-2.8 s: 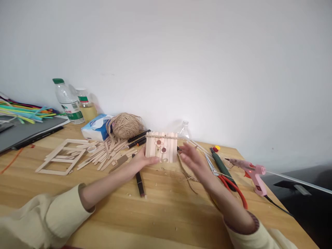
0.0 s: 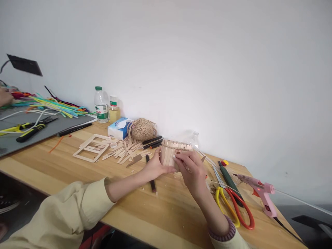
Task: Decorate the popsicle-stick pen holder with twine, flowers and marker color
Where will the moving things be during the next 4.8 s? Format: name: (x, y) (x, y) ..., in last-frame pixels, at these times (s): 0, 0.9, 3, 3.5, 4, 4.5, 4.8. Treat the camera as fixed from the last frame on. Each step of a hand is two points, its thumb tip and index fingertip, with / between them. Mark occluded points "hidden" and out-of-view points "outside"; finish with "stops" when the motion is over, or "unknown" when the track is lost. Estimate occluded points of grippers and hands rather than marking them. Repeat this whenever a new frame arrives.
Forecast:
popsicle-stick pen holder: (174, 154) (173, 153) (170, 155) (170, 155) (170, 155) (172, 152) (172, 141)
small white bead: (174, 157) hidden (175, 167) (180, 178) (172, 186) hidden hidden
right hand: (179, 158)/(174, 158) (179, 157)/(175, 156) (173, 164)/(174, 168) (176, 176)/(176, 177) (169, 186)/(170, 185) (174, 182)/(175, 181) (177, 181)/(178, 182)

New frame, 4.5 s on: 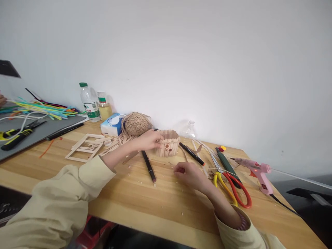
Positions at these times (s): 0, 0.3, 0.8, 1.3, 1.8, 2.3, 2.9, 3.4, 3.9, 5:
popsicle-stick pen holder: (168, 143) (167, 133) (176, 137) (171, 133) stops
left hand: (164, 147)/(163, 145) (165, 134)/(167, 130) (169, 139)/(170, 137) (163, 135)/(167, 130) (132, 159)/(135, 160) (131, 166)/(133, 168) (146, 143)/(147, 145) (151, 139)/(153, 141) (157, 143)/(157, 144) (165, 133)/(165, 135)
right hand: (172, 173)/(173, 171) (175, 171)/(177, 171) (177, 171)/(175, 173) (174, 169)/(172, 174) (173, 169)/(169, 173) (172, 167)/(168, 168) (173, 166)/(168, 167) (179, 166)/(176, 169) (175, 165)/(174, 169) (176, 167)/(171, 170)

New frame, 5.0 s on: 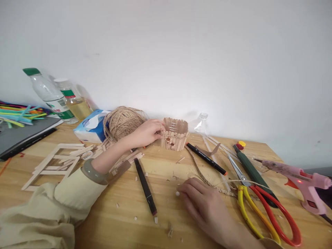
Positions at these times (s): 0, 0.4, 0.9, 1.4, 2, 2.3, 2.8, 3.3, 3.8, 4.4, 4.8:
popsicle-stick pen holder: (174, 134) (176, 140) (180, 149) (175, 149) (172, 151) (186, 133) (185, 128) (176, 119) (183, 133) (187, 127) (194, 132)
left hand: (164, 135)/(165, 138) (165, 138)/(166, 137) (166, 150)/(173, 144) (178, 130)/(171, 145) (181, 131)/(167, 146) (170, 117)/(172, 109) (208, 158)/(190, 129) (164, 114)/(172, 115) (172, 125)/(178, 119) (187, 141)/(170, 111) (190, 150)/(176, 113)
right hand: (185, 193)/(178, 196) (195, 168)/(202, 151) (191, 156)/(188, 136) (178, 160)/(181, 135) (173, 164)/(177, 138) (180, 149)/(200, 121) (189, 147)/(209, 132) (188, 144)/(211, 118) (189, 142)/(188, 123) (189, 136)/(194, 119) (201, 136)/(193, 121)

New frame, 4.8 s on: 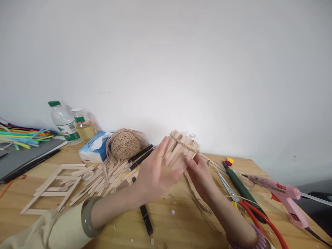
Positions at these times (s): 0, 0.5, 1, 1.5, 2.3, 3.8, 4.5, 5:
popsicle-stick pen holder: (181, 151) (189, 173) (160, 161) (161, 146) hidden (161, 164) stops
short strand of twine: (239, 197) (239, 197) (239, 197) (237, 198) (194, 161) (142, 174) hidden hidden
left hand: (177, 165)/(167, 136) (170, 183)/(177, 157) (150, 170)/(148, 159) (151, 153)/(149, 144) unknown

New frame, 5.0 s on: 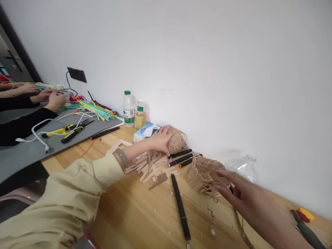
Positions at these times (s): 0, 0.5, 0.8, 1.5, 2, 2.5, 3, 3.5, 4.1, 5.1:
popsicle-stick pen holder: (205, 176) (207, 175) (207, 175) (238, 174) (276, 173) (255, 180) (259, 195) (254, 196) (218, 193) (216, 193)
ball of jute twine: (174, 141) (177, 127) (178, 92) (181, 130) (172, 140) (174, 141) (170, 140) stops
black marker with brown band: (181, 206) (181, 206) (181, 206) (181, 206) (181, 206) (181, 206) (174, 179) (171, 175) (171, 175) (186, 157)
short strand of twine: hidden hidden hidden hidden (325, 244) (300, 248) outside outside hidden (234, 202)
left hand: (169, 155)/(176, 129) (178, 140)/(177, 116) (179, 117)/(174, 77) (172, 140)/(186, 126) (168, 150)/(178, 136) (170, 148)/(176, 143) (182, 240)/(192, 218) (208, 242)/(209, 247) (158, 183)/(162, 187) (180, 163)/(180, 156)
right hand: (218, 183)/(216, 173) (214, 189)/(210, 178) (213, 187)/(210, 177) unknown

